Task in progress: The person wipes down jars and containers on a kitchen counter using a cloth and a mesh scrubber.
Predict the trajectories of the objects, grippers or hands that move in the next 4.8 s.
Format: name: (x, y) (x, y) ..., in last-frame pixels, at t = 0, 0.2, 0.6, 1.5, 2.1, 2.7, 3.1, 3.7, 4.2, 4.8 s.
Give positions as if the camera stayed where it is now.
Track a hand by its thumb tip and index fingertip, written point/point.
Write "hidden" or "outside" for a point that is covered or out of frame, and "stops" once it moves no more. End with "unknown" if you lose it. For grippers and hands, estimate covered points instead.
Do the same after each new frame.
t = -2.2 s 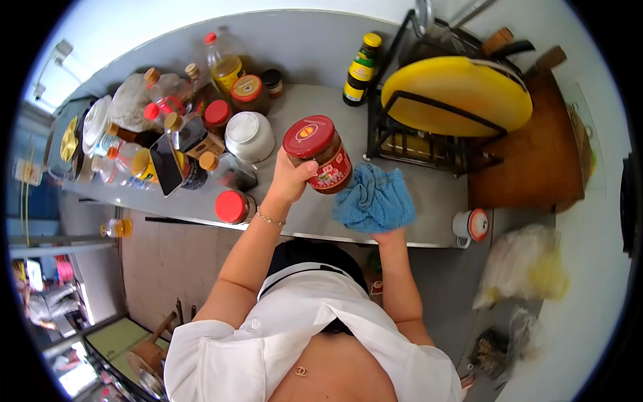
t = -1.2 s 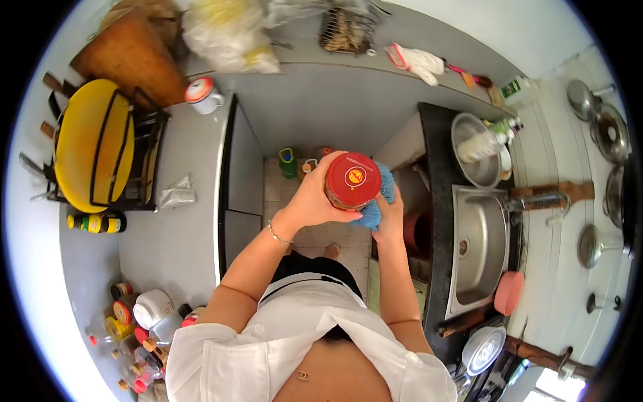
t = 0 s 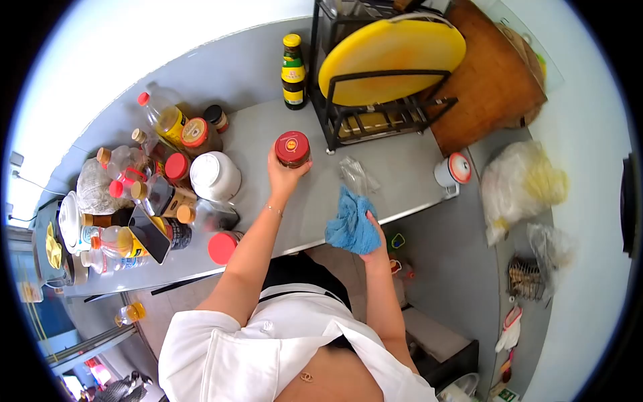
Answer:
sauce jar with dark red lid and red label: (292, 151) (282, 130) (294, 110) (303, 109) stops
blue cloth: (353, 223) (343, 212) (337, 199) (333, 182) (304, 188) (284, 214) (288, 201) (275, 212) (260, 221) (260, 221)
round white jar: (215, 177) (215, 177) (215, 177) (215, 177) (215, 177) (208, 179) (249, 154) (298, 165) (307, 167) (305, 174)
silver mesh scrubber: (358, 176) (358, 176) (358, 176) (358, 176) (358, 176) (358, 176) (358, 176) (358, 176) (347, 174) (303, 161)
left hand: (310, 163)/(283, 141) (301, 139)/(275, 122) (310, 121)/(285, 102) (261, 132)/(235, 124) (287, 193)/(285, 187) (274, 220)/(266, 215) (278, 220)/(269, 215) (280, 228)/(267, 210) (313, 186)/(279, 156) (313, 191)/(286, 163)
right hand: (366, 212)/(353, 204) (357, 201)/(343, 196) (346, 185)/(333, 185) (339, 155)/(316, 158) (318, 165)/(304, 173) (208, 189)/(198, 154) (243, 166)/(242, 125) (295, 175)/(294, 136) (349, 185)/(349, 171) (306, 173)/(296, 156)

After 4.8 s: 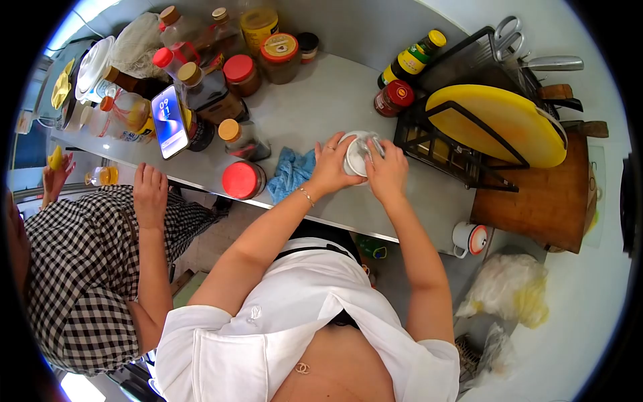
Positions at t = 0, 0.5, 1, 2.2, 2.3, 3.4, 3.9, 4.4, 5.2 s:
silver mesh scrubber: (371, 148) (375, 160) (354, 153) (366, 142) (376, 158) (383, 146) (358, 149) (372, 137) (389, 155)
right hand: (367, 161)/(369, 141) (372, 174)/(372, 156) (359, 168)/(355, 149) (368, 160)/(367, 146) (376, 167)/(375, 153) (380, 150)/(384, 141) (357, 145)/(365, 138) (369, 140)/(377, 133) (382, 154)/(388, 154)

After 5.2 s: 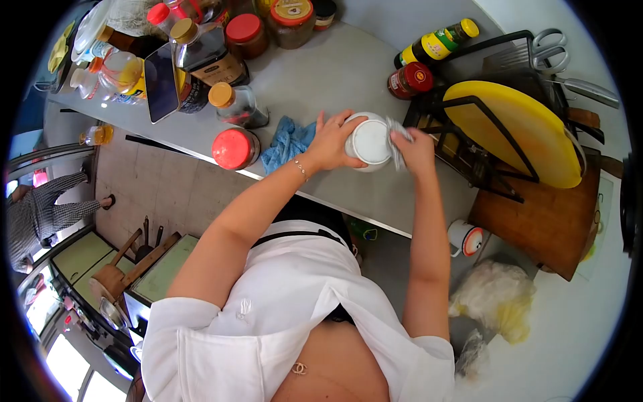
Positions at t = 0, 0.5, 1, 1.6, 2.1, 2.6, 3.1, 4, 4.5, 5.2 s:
round white jar: (369, 142) (368, 144) (365, 147) (371, 150) (365, 152) (364, 151) (366, 161) stops
silver mesh scrubber: (397, 141) (400, 154) (392, 132) (386, 133) (393, 139) (398, 147) (367, 132) (356, 140) (378, 136) (399, 173)
left hand: (361, 167)/(363, 118) (359, 166)/(367, 120) (351, 164)/(373, 123) (366, 177)/(360, 127) (352, 172)/(366, 126) (347, 159)/(344, 111) (354, 185)/(359, 132) (345, 181)/(364, 136) (348, 178)/(367, 128) (347, 178)/(367, 127)
right hand: (390, 138)/(396, 139) (392, 145)/(399, 143) (386, 126)/(393, 126) (382, 133)/(389, 128) (386, 141)/(393, 139) (390, 139)/(399, 145) (370, 137)/(374, 130) (364, 142)/(364, 136) (374, 140)/(376, 134) (391, 165)/(399, 166)

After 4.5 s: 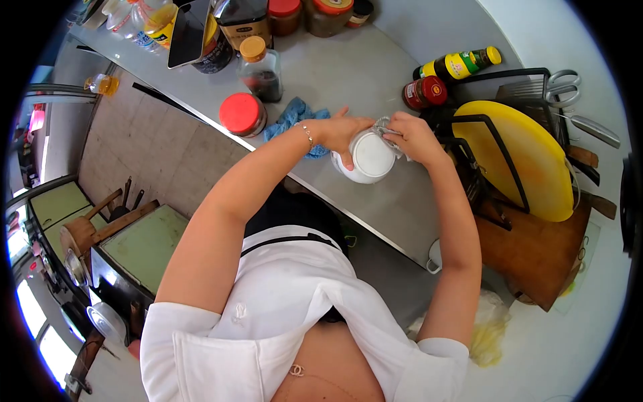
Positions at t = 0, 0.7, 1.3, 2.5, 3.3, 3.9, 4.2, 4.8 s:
silver mesh scrubber: (388, 134) (399, 175) (401, 168) (402, 157) (399, 150) (405, 164) (405, 161) (401, 160)
left hand: (349, 169)/(377, 125) (348, 168)/(377, 124) (348, 168)/(378, 124) (362, 187)/(352, 137) (349, 181)/(370, 130) (346, 179)/(372, 131) (345, 180)/(372, 132) (341, 162)/(371, 116)
right hand: (383, 136)/(386, 132) (393, 164)/(400, 168) (396, 161)/(406, 163) (397, 149)/(404, 148) (394, 150)/(397, 146) (398, 160)/(404, 157) (397, 160)/(402, 155) (393, 153)/(398, 151)

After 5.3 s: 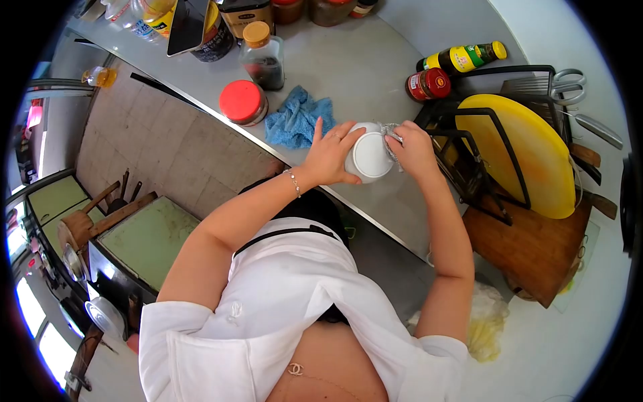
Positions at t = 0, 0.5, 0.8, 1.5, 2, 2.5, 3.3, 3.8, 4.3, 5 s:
round white jar: (369, 153) (368, 158) (371, 165) (371, 165) (380, 138) (383, 132) (383, 136) (380, 135) (377, 135) (374, 137)
silver mesh scrubber: (393, 141) (401, 138) (402, 148) (426, 188) (392, 147) (398, 144) (389, 128) (389, 147) (383, 140) (383, 146)
left hand: (356, 181)/(362, 130) (354, 182)/(362, 125) (378, 152)/(375, 114) (401, 224)/(428, 197) (367, 159)/(390, 117) (365, 146)/(390, 111) (361, 151)/(390, 118) (369, 153)/(380, 98) (360, 153)/(384, 108) (351, 149)/(387, 114)
right hand: (388, 141)/(397, 142) (424, 131)/(408, 121) (435, 147)/(418, 131) (437, 191)/(428, 177) (370, 163)/(385, 147) (390, 153)/(395, 136) (404, 126)/(389, 118) (386, 156)/(386, 139) (388, 130)/(384, 120) (382, 135)/(382, 126)

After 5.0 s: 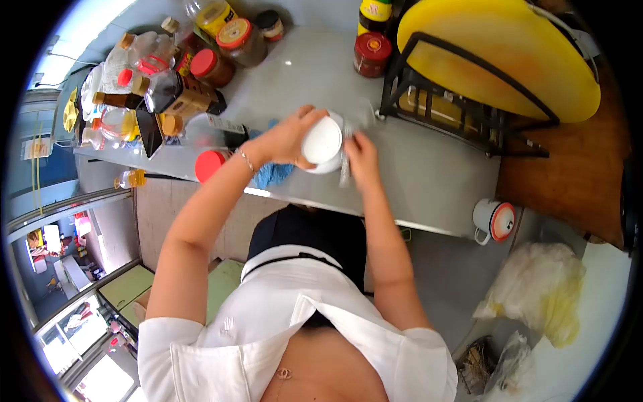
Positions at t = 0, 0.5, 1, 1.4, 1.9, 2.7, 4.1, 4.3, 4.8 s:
round white jar: (323, 142) (319, 139) (317, 144) (317, 141) (307, 159) (312, 153) (307, 147) (312, 148) (313, 151)
silver mesh scrubber: (352, 143) (346, 129) (352, 141) (350, 135) (325, 137) (349, 121) (336, 138) (333, 130) (347, 147)
left hand: (311, 164)/(327, 112) (326, 170)/(299, 107) (310, 170)/(312, 116) (313, 172)/(294, 114) (320, 191)/(302, 141) (315, 185)/(301, 134) (314, 174)/(301, 123) (320, 176)/(308, 125) (316, 180)/(310, 130)
right hand: (340, 133)/(342, 123) (344, 137)/(343, 125) (336, 149)/(341, 133) (340, 145)/(351, 120) (312, 129)/(325, 120) (355, 124)/(358, 123) (329, 133)/(331, 116) (325, 127)/(335, 112) (340, 136)/(346, 122)

